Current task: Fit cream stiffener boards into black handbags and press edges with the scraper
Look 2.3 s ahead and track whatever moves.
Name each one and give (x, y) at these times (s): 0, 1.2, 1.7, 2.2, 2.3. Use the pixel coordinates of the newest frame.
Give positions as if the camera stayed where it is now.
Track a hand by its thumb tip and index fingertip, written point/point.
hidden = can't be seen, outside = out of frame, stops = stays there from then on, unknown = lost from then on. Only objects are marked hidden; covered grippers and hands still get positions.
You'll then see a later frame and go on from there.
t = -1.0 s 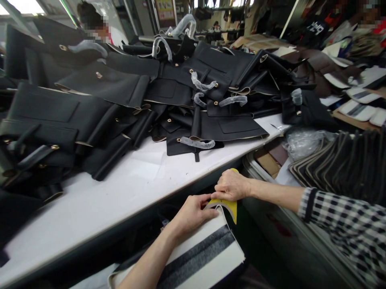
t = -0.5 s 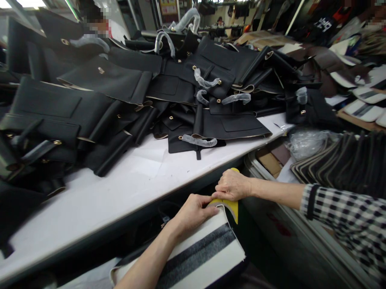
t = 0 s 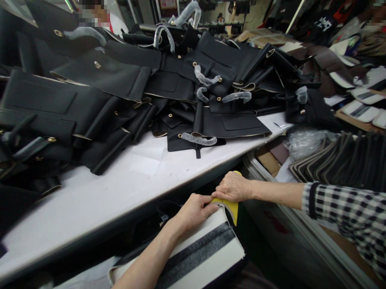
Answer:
yellow scraper: (230, 202) hidden hidden (225, 227) (230, 228)

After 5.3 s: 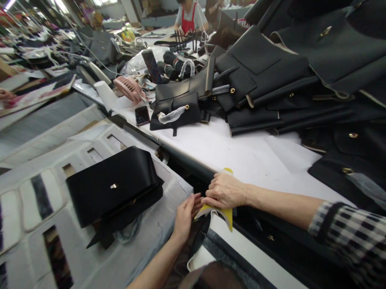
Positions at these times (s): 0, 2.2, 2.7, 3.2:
yellow scraper: (223, 206) hidden hidden (251, 234)
black handbag with cream stiffener: (232, 261) hidden hidden (244, 270)

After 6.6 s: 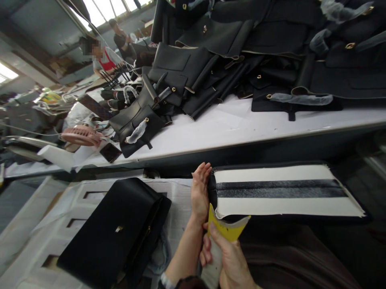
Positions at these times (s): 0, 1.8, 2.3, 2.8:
yellow scraper: (223, 237) hidden hidden (261, 232)
black handbag with cream stiffener: hidden (232, 180) (257, 192) (295, 210)

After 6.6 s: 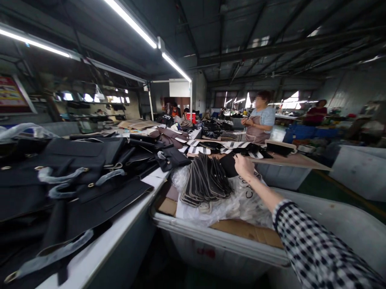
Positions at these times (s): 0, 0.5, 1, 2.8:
black base panel with metal feet: (229, 165) (205, 132) outside outside
right hand: (235, 157)/(237, 159) (205, 115)/(217, 120) (89, 266)/(96, 259) outside

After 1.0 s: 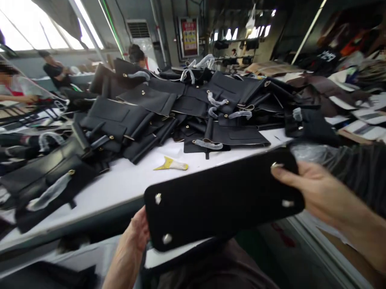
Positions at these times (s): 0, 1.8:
black handbag with cream stiffener: (175, 254) (184, 197)
black base panel with metal feet: (223, 198) (192, 222)
left hand: (141, 218)/(150, 209) (146, 220)/(146, 218)
right hand: (272, 170)/(264, 167) (217, 193)/(219, 190)

